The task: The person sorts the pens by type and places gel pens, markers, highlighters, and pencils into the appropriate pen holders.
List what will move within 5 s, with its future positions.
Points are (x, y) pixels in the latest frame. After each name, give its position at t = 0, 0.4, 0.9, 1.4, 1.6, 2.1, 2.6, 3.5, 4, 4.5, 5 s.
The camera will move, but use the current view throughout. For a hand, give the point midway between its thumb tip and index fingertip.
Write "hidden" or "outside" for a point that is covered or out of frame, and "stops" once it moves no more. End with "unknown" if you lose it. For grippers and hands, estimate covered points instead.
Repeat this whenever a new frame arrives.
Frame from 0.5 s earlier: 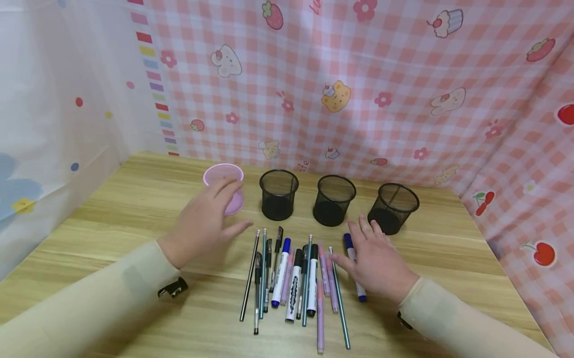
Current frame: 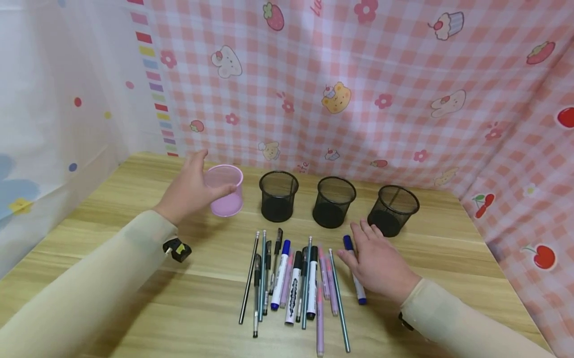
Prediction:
white marker with blue cap: (355, 271) (355, 271) (355, 271) (355, 271) (355, 271) (354, 271) (354, 269) (340, 242) (322, 210) (297, 184) (273, 171)
right hand: (342, 233) (344, 234) (347, 233) (349, 235) (346, 237) (343, 244) (343, 240) (341, 211) (334, 187) (313, 167) (292, 159)

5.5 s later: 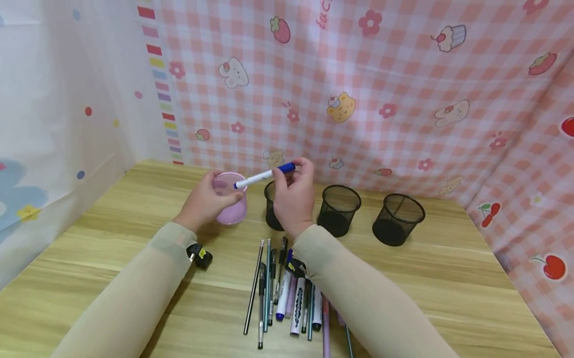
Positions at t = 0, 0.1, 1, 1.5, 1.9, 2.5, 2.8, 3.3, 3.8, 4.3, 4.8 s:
white marker with blue cap: (265, 175) (263, 178) (252, 184) (245, 186) (242, 188) (239, 189) stops
right hand: (282, 165) (278, 166) (267, 173) (261, 176) (257, 179) (254, 181) (254, 181) (255, 181) (266, 190) (293, 201) (308, 221)

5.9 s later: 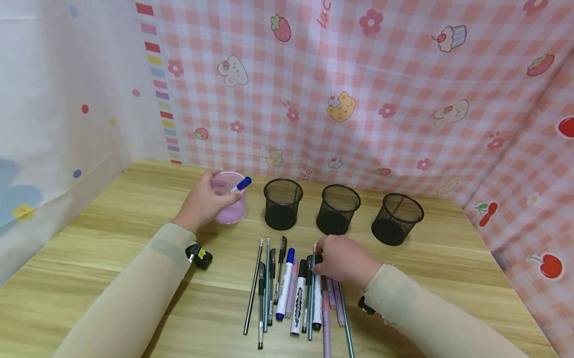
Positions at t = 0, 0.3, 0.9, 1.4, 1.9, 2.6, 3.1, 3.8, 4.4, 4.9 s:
white marker with black cap: (317, 292) (319, 291) (320, 292) (321, 291) (322, 284) (324, 268) (320, 255) (311, 233) (299, 213) (294, 195)
right hand: (312, 261) (313, 261) (314, 262) (315, 261) (316, 251) (317, 235) (318, 223) (315, 206) (310, 192) (307, 181)

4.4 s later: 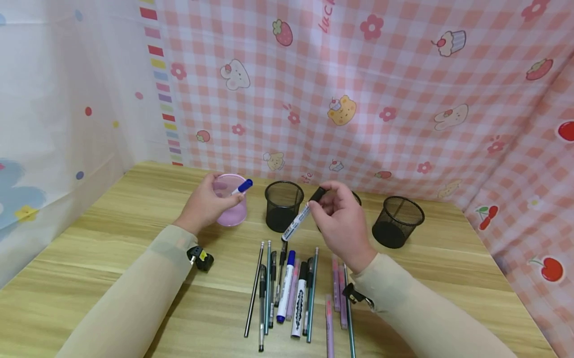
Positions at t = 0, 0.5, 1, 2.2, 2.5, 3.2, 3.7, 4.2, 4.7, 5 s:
white marker with black cap: (303, 214) (296, 197) (288, 184) (261, 179) (258, 180) (251, 184) (247, 187) (245, 188) stops
right hand: (311, 194) (309, 183) (303, 173) (278, 168) (274, 170) (268, 173) (264, 175) (263, 177) stops

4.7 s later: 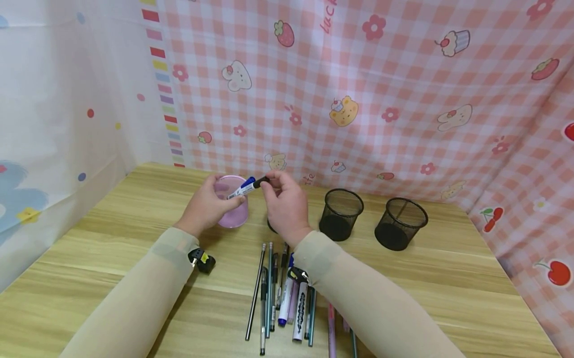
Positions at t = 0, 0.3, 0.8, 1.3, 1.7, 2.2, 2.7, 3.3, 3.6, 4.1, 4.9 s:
right hand: (263, 179) (262, 180) (261, 181) (262, 182) (266, 187) (275, 204) (281, 235) (287, 253) (287, 256) stops

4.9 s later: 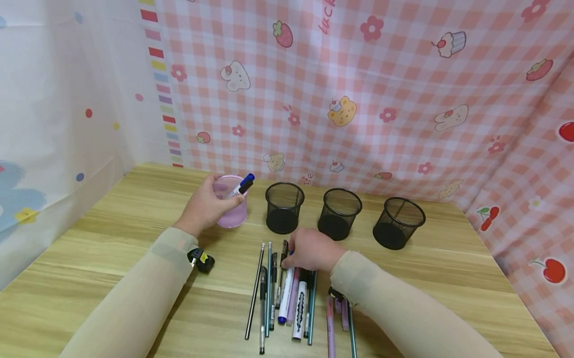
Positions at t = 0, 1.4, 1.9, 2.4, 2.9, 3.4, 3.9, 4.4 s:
white marker with blue cap: (288, 287) (291, 285) (292, 284) (292, 284) (292, 280) (291, 270) (287, 251) (285, 209)
right hand: (286, 259) (292, 257) (289, 256) (289, 255) (289, 250) (286, 239) (288, 217) (299, 187)

